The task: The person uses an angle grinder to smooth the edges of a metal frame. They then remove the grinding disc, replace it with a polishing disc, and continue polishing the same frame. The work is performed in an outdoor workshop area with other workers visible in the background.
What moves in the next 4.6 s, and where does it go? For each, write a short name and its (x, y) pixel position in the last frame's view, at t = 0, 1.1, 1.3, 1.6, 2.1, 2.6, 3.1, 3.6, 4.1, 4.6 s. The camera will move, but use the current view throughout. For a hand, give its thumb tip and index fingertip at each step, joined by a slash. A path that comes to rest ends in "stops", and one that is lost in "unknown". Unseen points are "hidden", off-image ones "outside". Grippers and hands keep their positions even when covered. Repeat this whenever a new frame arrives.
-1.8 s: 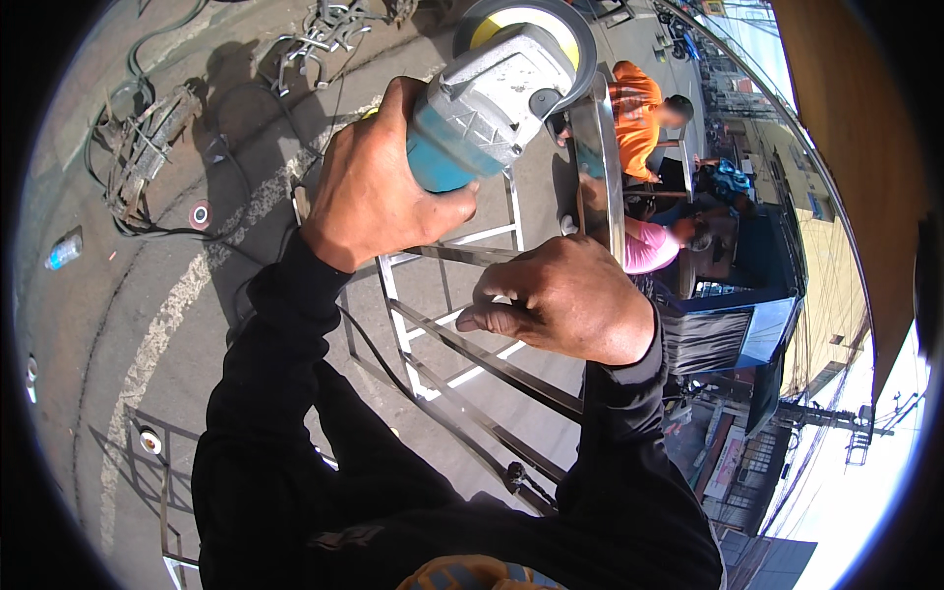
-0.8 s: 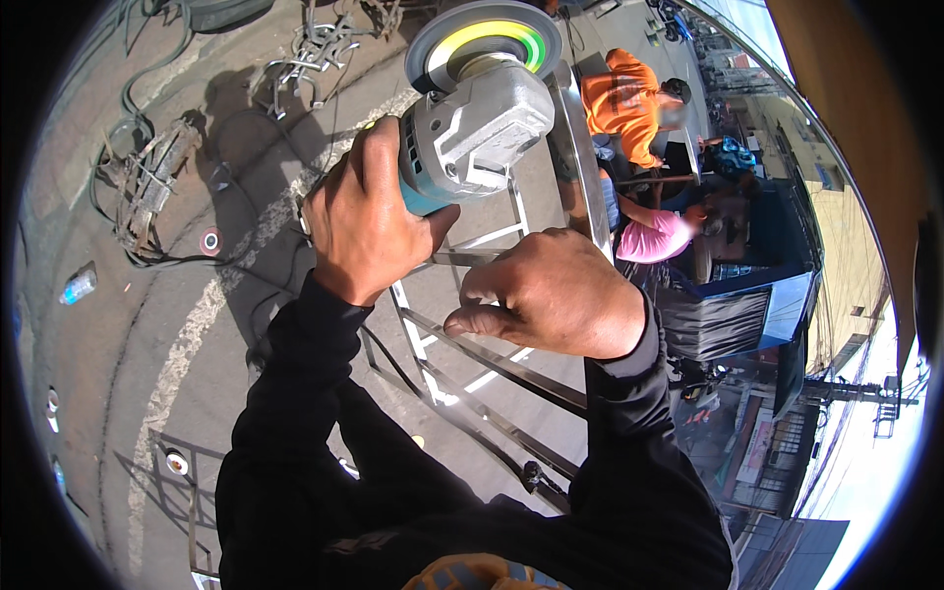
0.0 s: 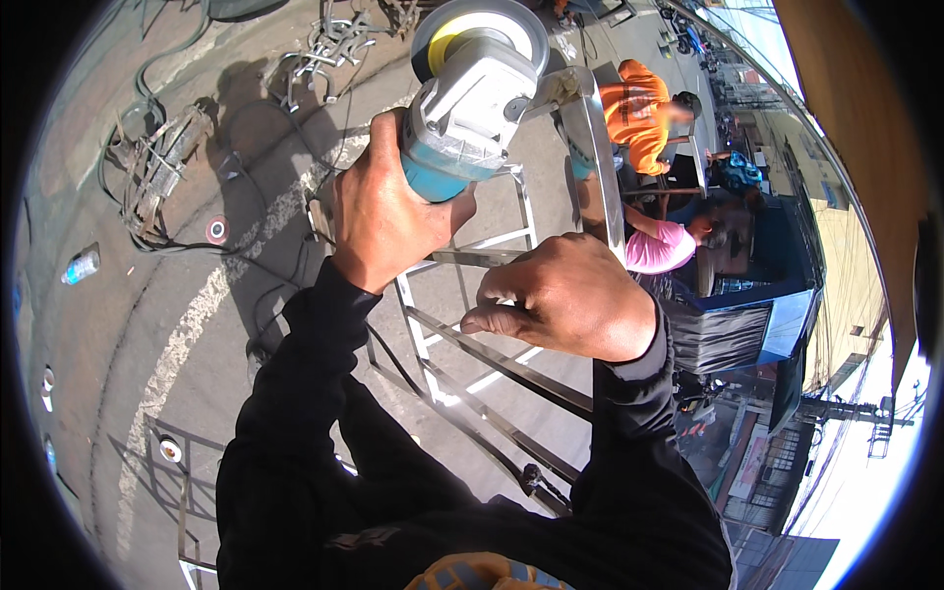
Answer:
teal angle grinder: (460, 125) (470, 128) (469, 142) (481, 129) (491, 122) (484, 127) (486, 128) (497, 126) (495, 136) (489, 132)
left hand: (466, 187)/(415, 121) (493, 187)/(459, 117) (493, 181)/(481, 125) (507, 176)/(479, 108) (506, 169)/(467, 94) (500, 174)/(449, 105) (495, 173)/(452, 99) (491, 184)/(441, 108) (482, 193)/(438, 106) (486, 185)/(437, 100)

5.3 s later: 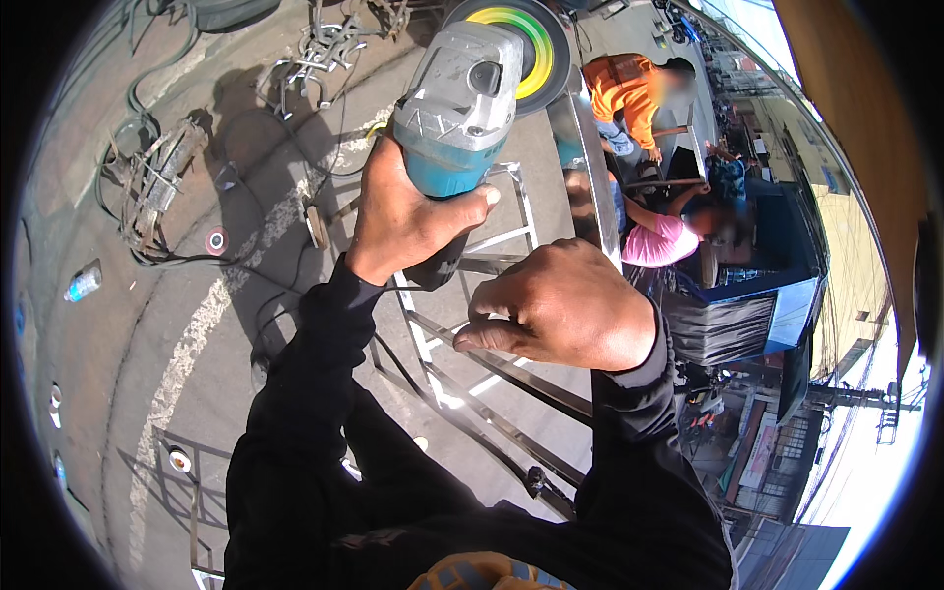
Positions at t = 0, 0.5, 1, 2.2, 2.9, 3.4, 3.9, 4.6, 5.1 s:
teal angle grinder: (451, 147) (455, 153) (430, 119) (233, 108) (233, 289) (421, 158) (439, 155) (437, 151) (432, 101)
left hand: (486, 194)/(452, 123) (482, 194)/(461, 130) (477, 159)/(450, 95) (271, 123)/(261, 100) (236, 285)/(239, 269) (452, 184)/(440, 141) (481, 179)/(464, 134) (479, 172)/(457, 125) (494, 135)/(458, 92)
right hand: (464, 349)/(496, 320) (474, 349)/(500, 320) (445, 336)/(479, 304) (326, 302)/(336, 264) (369, 430)/(357, 416) (315, 504)/(324, 450) (275, 471)/(284, 428) (275, 428)/(283, 410) (241, 481)/(249, 443)

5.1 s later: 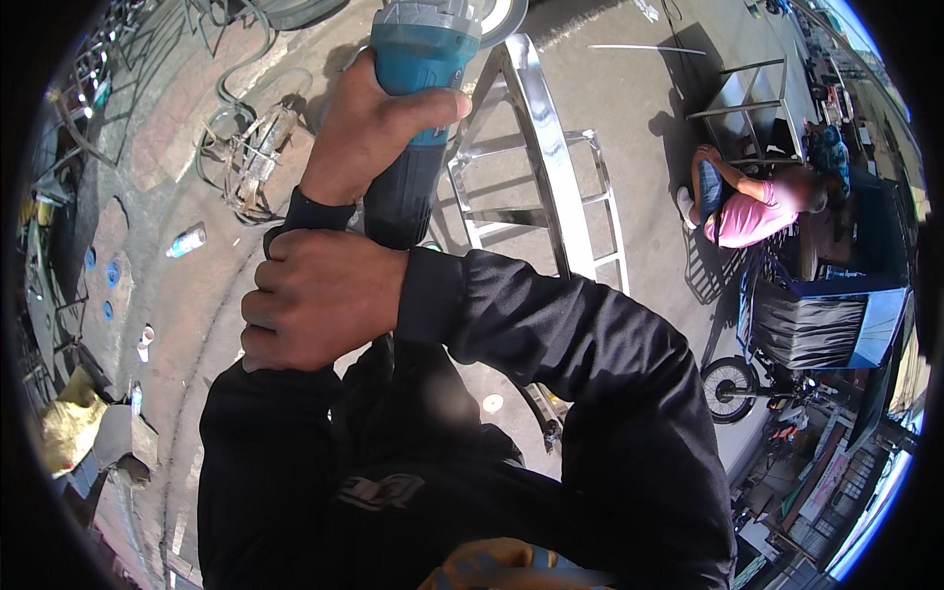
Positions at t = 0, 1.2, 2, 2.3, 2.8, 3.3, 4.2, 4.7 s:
teal angle grinder: (417, 86) (406, 30) (405, 18) (366, 58) (387, 23) (377, 19) (384, 17) (384, 18)
left hand: (464, 103)/(447, 72) (431, 71)/(422, 14) (408, 62)/outside (375, 89)/(348, 35) (388, 66)/outside (378, 63)/outside (380, 60)/outside (382, 62)/outside
right hand: (272, 351)/(284, 324) (221, 331)/(205, 321) (213, 309)/(191, 298) (209, 312)/(191, 297) (204, 311)/(181, 299) (200, 311)/(183, 290) (185, 306)/(174, 287) (192, 299)/(175, 288)

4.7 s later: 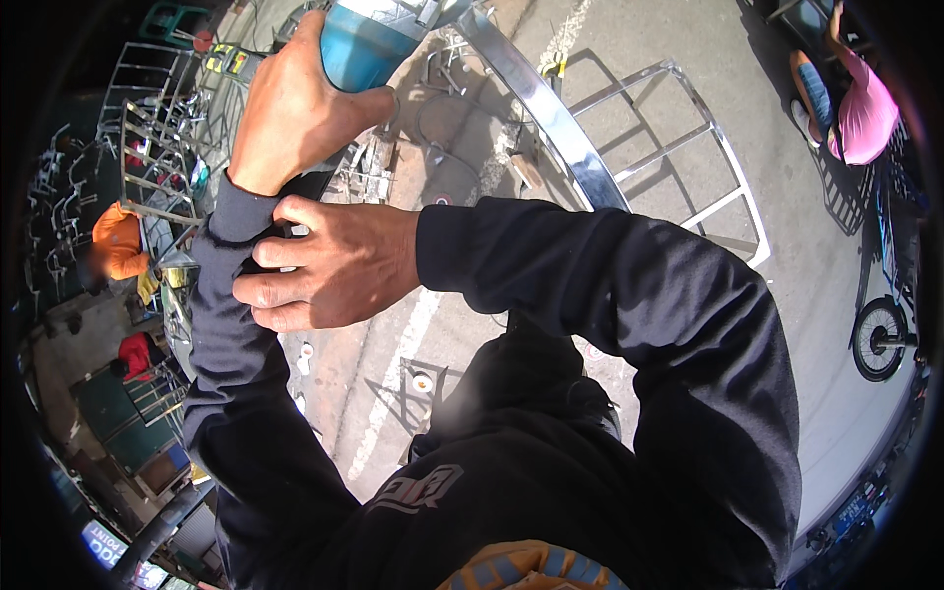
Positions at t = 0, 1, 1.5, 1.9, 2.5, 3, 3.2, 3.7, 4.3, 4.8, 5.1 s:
teal angle grinder: (358, 56) (358, 63) (315, 79) (356, 55) (345, 46) (346, 51) (347, 55) (348, 51) (343, 55) stops
left hand: (376, 89)/(343, 25) (369, 96)/(324, 32) (350, 102)/(308, 62) (363, 90)/(325, 16) (365, 83)/(345, 20) (367, 88)/(346, 31) (368, 87)/(350, 33) (372, 83)/(354, 22) (365, 90)/(348, 25) stops
right hand: (290, 308)/(275, 303) (287, 317)/(274, 311) (291, 306)/(267, 299) (279, 294)/(257, 288) (280, 294)/(251, 289) (286, 291)/(255, 289) stops

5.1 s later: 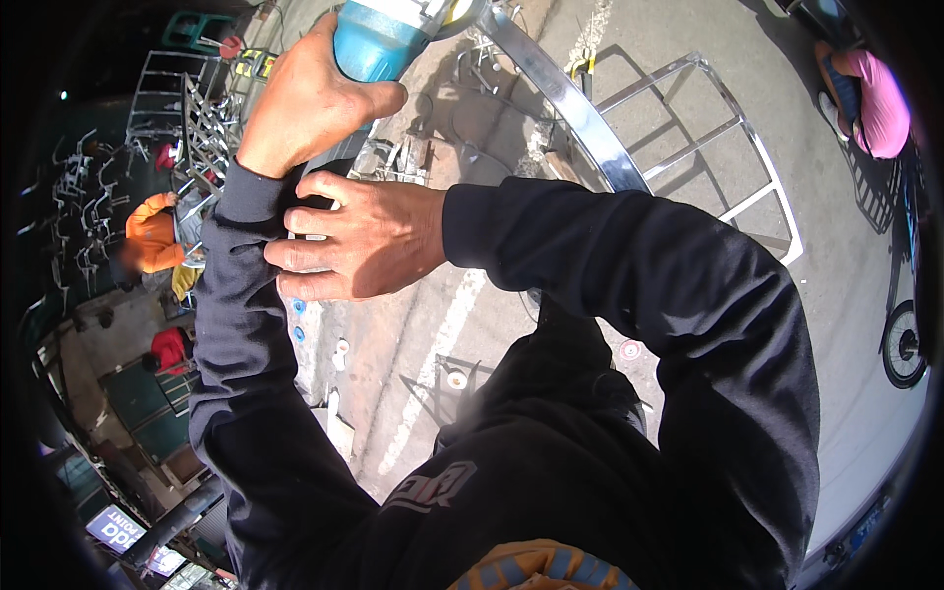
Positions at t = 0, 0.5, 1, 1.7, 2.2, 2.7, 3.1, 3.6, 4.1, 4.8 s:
teal angle grinder: (370, 55) (370, 65) (351, 102) (411, 32) (430, 26) (390, 21) (378, 33) (509, 302) (348, 367) (326, 386)
left hand: (392, 88)/(369, 28) (380, 95)/(344, 51) (363, 103)/(366, 92) (407, 66)/(432, 23) (424, 60)/(435, 4) (400, 30)/(422, 8) (369, 25)/(425, 6) (472, 301)/(566, 232) (317, 368)/(372, 319) (309, 364)/(341, 353)
right hand: (323, 278)/(290, 276) (314, 282)/(289, 277) (346, 232)/(359, 209) (586, 189)/(668, 160) (585, 173)/(663, 148) (561, 154)/(643, 121) (370, 187)/(390, 97) (448, 397)/(458, 387) (416, 445)/(364, 432) (363, 459)/(336, 422)

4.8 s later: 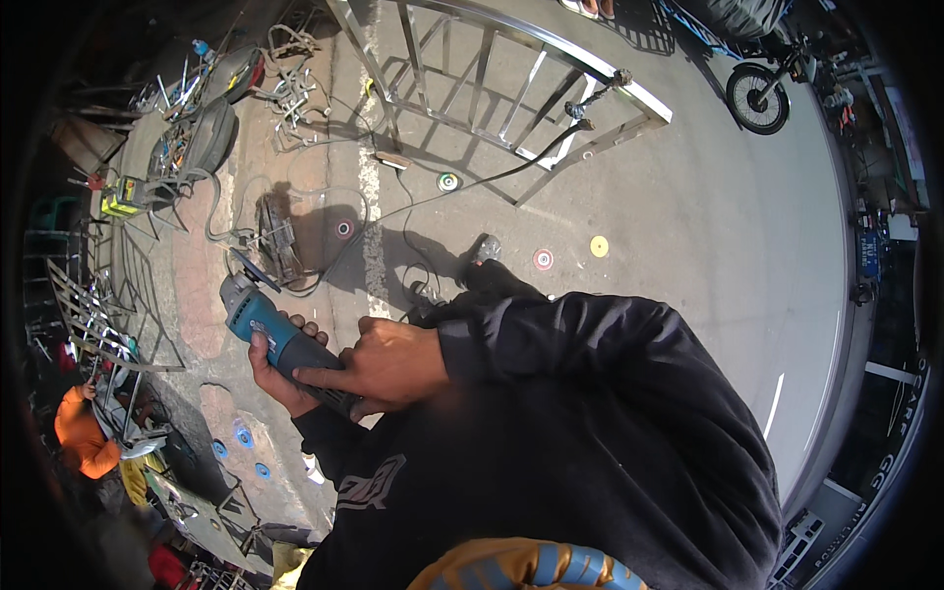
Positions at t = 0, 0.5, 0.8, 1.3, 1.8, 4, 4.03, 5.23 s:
teal angle grinder: (277, 339) (255, 336) (267, 339) (347, 280) (462, 368) (480, 299) (480, 297) (484, 322)
left hand: (252, 333)/(280, 310) (233, 339)/(255, 305) (244, 343)/(266, 314) (344, 272)/(358, 274) (442, 367)/(446, 356) (497, 317)/(521, 302) (505, 316)/(525, 306) (475, 347)/(430, 351)
right hand: (364, 417)/(305, 368) (360, 402)/(294, 342) (308, 370)/(338, 368) (397, 310)/(412, 270) (419, 227)/(415, 218) (439, 281)/(448, 310) (438, 278)/(447, 307) (447, 287)/(459, 313)

